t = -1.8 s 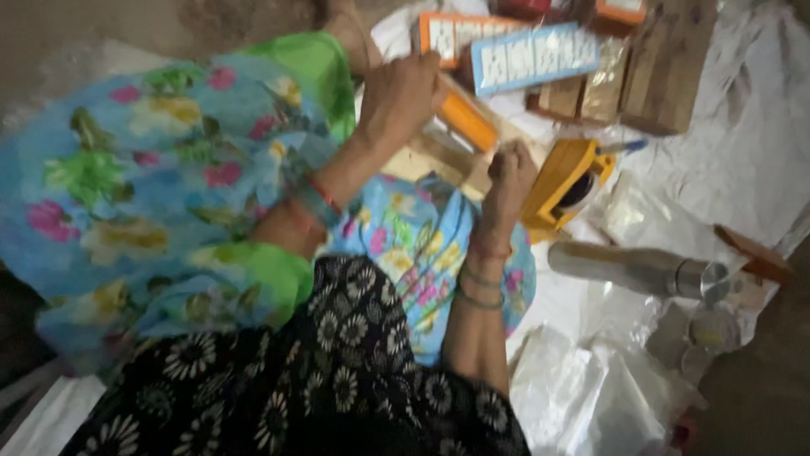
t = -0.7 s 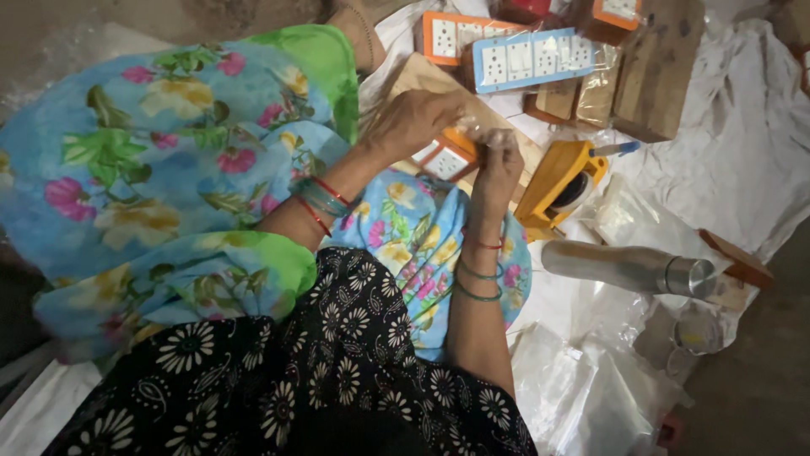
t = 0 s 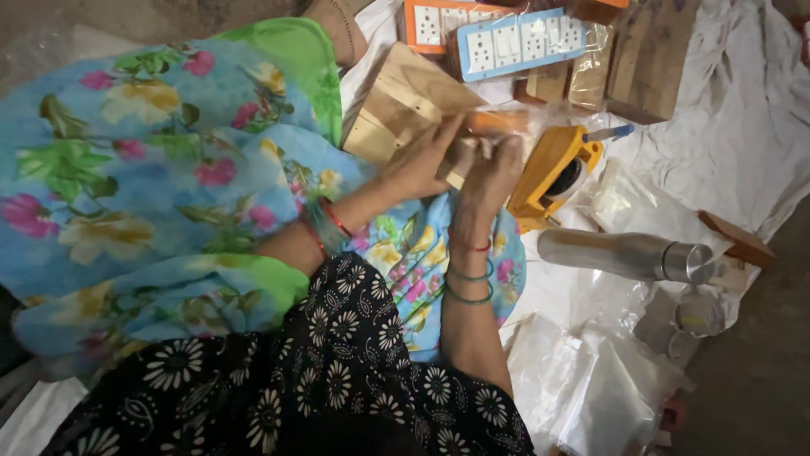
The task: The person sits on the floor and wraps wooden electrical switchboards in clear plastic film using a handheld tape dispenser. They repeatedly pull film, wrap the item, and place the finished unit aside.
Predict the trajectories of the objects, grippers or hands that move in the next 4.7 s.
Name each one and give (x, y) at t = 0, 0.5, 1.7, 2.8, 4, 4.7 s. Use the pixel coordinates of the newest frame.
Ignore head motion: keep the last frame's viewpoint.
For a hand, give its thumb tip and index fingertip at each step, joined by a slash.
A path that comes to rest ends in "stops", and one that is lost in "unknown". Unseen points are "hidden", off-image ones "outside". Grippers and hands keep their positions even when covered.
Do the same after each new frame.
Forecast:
small orange switchboard in clear plastic: (483, 137) (488, 130) (442, 110) (445, 123) (439, 123) (435, 126)
left hand: (449, 182)/(460, 108) (468, 129)/(478, 88) (490, 176)/(495, 135) (491, 4)/(485, 0) (458, 109)/(481, 77) (450, 91)/(451, 84)
right hand: (514, 137)/(497, 144) (499, 137)/(511, 122) (459, 137)/(469, 118) (447, 158)/(442, 129) (434, 153)/(442, 110) (428, 160)/(428, 114)

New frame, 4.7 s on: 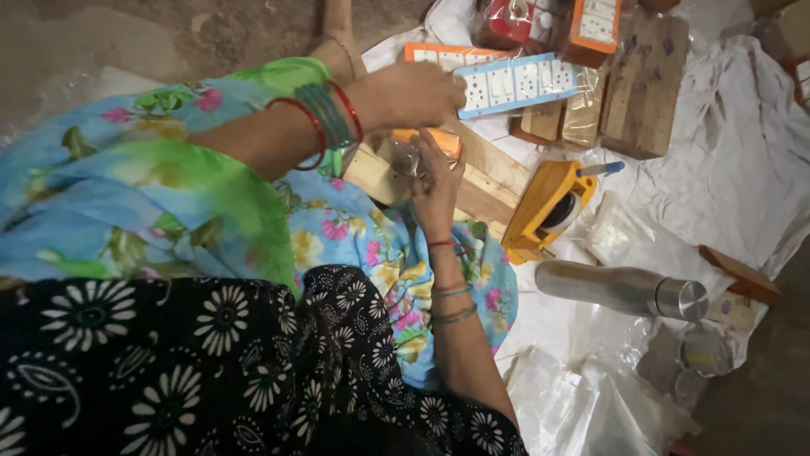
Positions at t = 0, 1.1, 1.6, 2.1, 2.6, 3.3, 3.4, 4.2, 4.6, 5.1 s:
left hand: (435, 117)/(435, 112) (425, 138)/(446, 117) (413, 187)/(425, 116) (420, 141)/(417, 130) (423, 131)/(415, 127) (451, 134)/(454, 120) (441, 141)/(442, 99) (410, 160)/(417, 146) (412, 149)/(415, 142) (411, 131)/(413, 128)
right hand: (416, 181)/(414, 138) (446, 134)/(457, 118) (434, 145)/(449, 123) (432, 149)/(443, 128) (437, 134)/(447, 122) (439, 149)/(438, 151) (439, 146)/(437, 145) (442, 177)/(424, 157) (421, 153)/(423, 135) (430, 138)/(430, 138)

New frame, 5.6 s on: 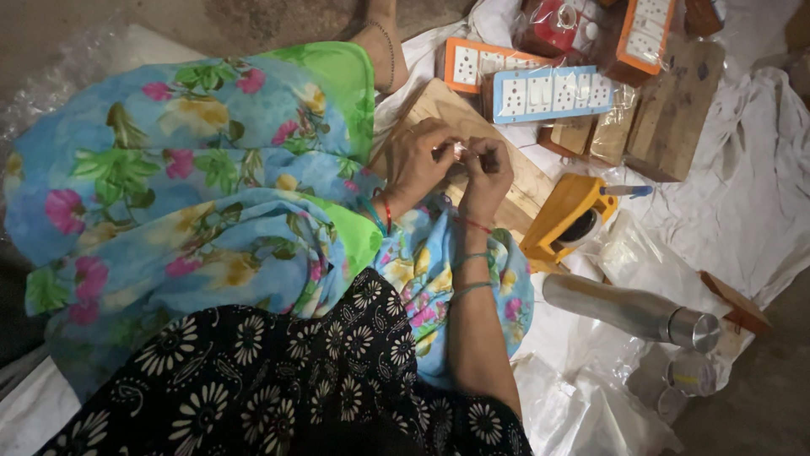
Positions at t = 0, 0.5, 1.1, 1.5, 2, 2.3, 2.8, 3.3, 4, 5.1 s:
small orange switchboard in clear plastic: (456, 155) (457, 152) (470, 159) (472, 159) (477, 151) (477, 153) (472, 147) (473, 147) (479, 159) (465, 146)
left hand: (451, 144)/(456, 137) (450, 163)/(460, 153) (457, 170)/(460, 166) (457, 169)/(460, 164) (457, 170)/(468, 163) (462, 167)/(477, 161) (461, 165)/(470, 156) (454, 178)/(477, 145) (450, 181)/(467, 151) (440, 156)/(456, 139)
right hand: (466, 150)/(474, 148) (490, 164)/(481, 161) (568, 249)/(558, 245) (570, 274)/(561, 279) (524, 272)/(514, 273) (563, 235)/(554, 233) (477, 167)/(491, 170) (465, 177)/(475, 180) (540, 261)/(558, 262) (562, 263)/(558, 267)

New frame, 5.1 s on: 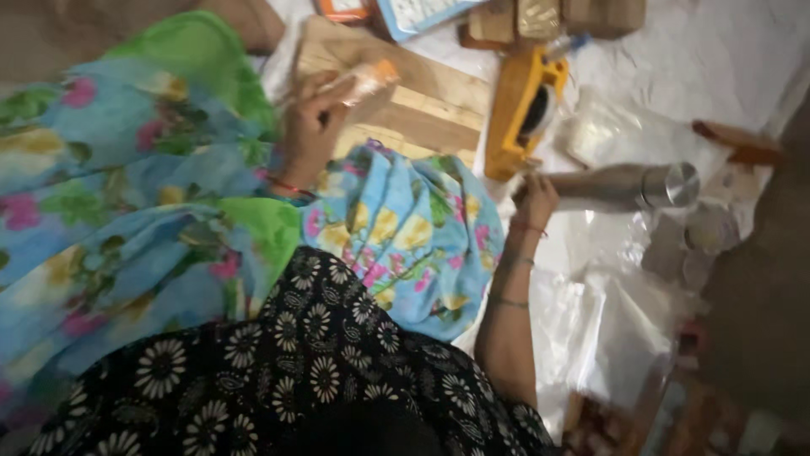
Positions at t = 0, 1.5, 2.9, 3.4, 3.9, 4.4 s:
small orange switchboard in clear plastic: (366, 85) (384, 84) (368, 109) (352, 107) (357, 100) (364, 105)
left hand: (343, 106)/(352, 82) (349, 86)/(355, 64) (344, 74)/(307, 44) (354, 105)/(306, 22) (350, 123)/(329, 78) (363, 125)/(347, 87)
right hand: (536, 172)/(533, 178) (369, 117)/(391, 113) (367, 136)/(388, 114) (437, 138)/(452, 100) (549, 135)/(550, 135) (543, 175)/(541, 181)

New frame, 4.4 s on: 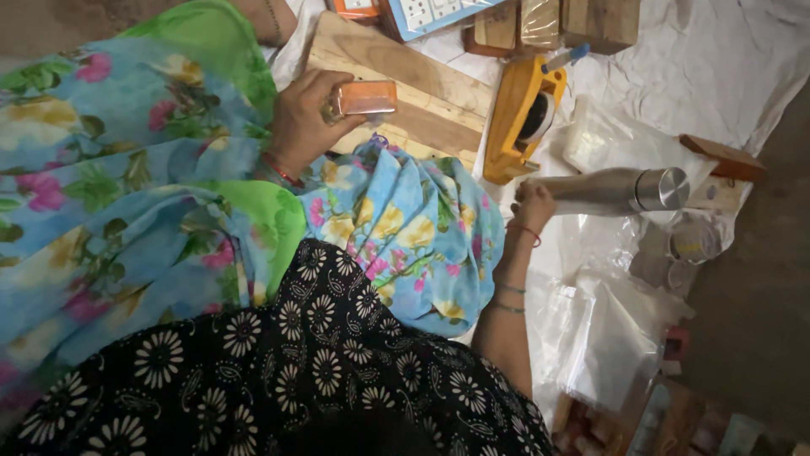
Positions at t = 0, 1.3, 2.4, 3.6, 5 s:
small orange switchboard in clear plastic: (364, 99) (370, 91) (336, 101) (370, 102) (362, 104)
left hand: (363, 119)/(349, 80) (357, 116)/(364, 94) (338, 71)/(318, 57) (340, 112)/(333, 93) (344, 98)/(324, 47)
right hand: (529, 180)/(527, 186) (362, 104)/(381, 102) (331, 155)/(347, 101) (548, 147)/(555, 143) (386, 92)/(382, 89)

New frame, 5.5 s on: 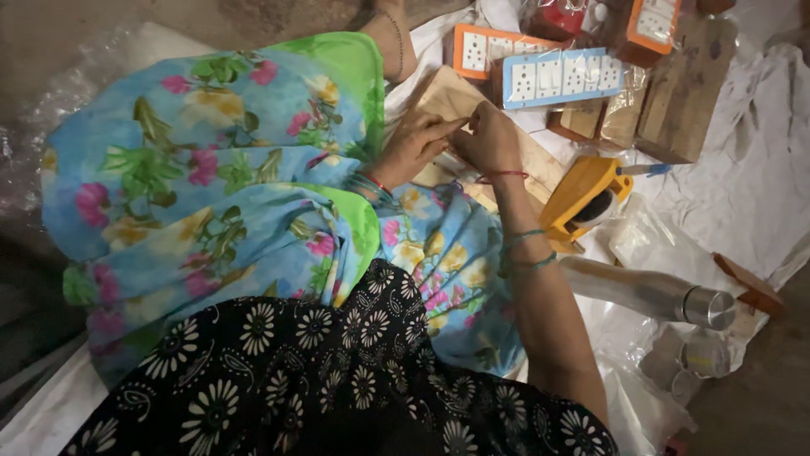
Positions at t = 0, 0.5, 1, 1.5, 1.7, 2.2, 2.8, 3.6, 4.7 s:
small orange switchboard in clear plastic: (453, 143) (475, 141) (464, 148) (463, 148) (456, 148) (465, 141) (462, 138) (471, 145) (471, 145)
left hand: (446, 147)/(462, 117) (454, 166)/(451, 110) (459, 119)/(455, 107) (454, 143)/(452, 124) (442, 152)/(450, 126) (433, 149)/(446, 124) (421, 145)/(445, 119) (447, 139)/(454, 123) (456, 135)/(467, 107)
right hand: (451, 137)/(478, 129) (515, 143)/(528, 142) (455, 180)/(484, 154) (458, 185)/(480, 159) (460, 166)/(476, 141) (572, 200)/(575, 199) (572, 194)/(560, 198) (527, 271)/(523, 271) (472, 138)/(497, 132)

